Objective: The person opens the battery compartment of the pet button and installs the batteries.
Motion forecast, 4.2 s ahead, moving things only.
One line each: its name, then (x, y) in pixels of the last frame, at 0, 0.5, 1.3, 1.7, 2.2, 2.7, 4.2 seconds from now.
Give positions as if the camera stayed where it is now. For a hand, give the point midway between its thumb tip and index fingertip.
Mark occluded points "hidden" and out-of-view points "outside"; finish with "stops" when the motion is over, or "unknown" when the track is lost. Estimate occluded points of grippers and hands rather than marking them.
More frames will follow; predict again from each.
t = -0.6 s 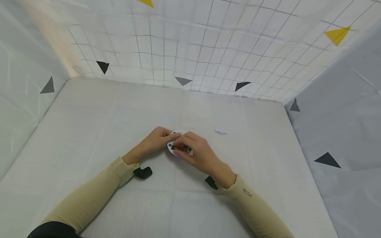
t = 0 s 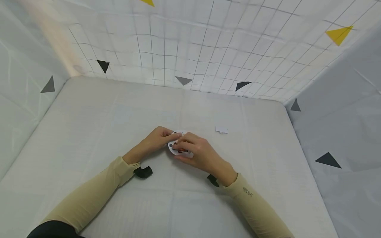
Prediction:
right hand: (179, 153) (179, 153) (180, 154) (183, 148) (196, 134) (209, 124) (238, 121)

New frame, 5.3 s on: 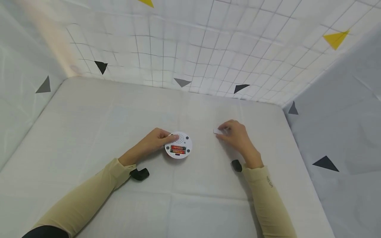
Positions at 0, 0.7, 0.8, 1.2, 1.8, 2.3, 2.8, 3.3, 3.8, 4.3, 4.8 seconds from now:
white battery cover: (220, 131) (209, 134) (206, 133) (197, 132) (188, 139) (181, 143) (175, 147) (172, 149) (172, 148) (172, 147) (175, 150)
right hand: (223, 133) (211, 134) (210, 134) (202, 136) (194, 142) (189, 146) (182, 150) (178, 152) (178, 151) (179, 150) (181, 144)

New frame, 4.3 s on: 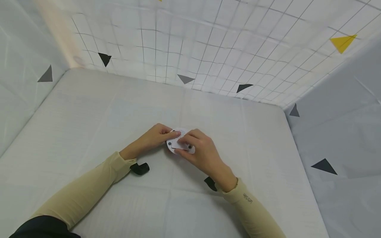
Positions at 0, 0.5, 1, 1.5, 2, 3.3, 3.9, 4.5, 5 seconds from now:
round white and pink pet button: (180, 141) (181, 142) (180, 141) (180, 140) (182, 136) stops
left hand: (181, 139) (182, 138) (183, 138) (182, 134) (181, 129) (182, 128) (182, 129) stops
right hand: (181, 147) (183, 141) (183, 138) (187, 135) (190, 131) (190, 130) (191, 130) (191, 134) (190, 136)

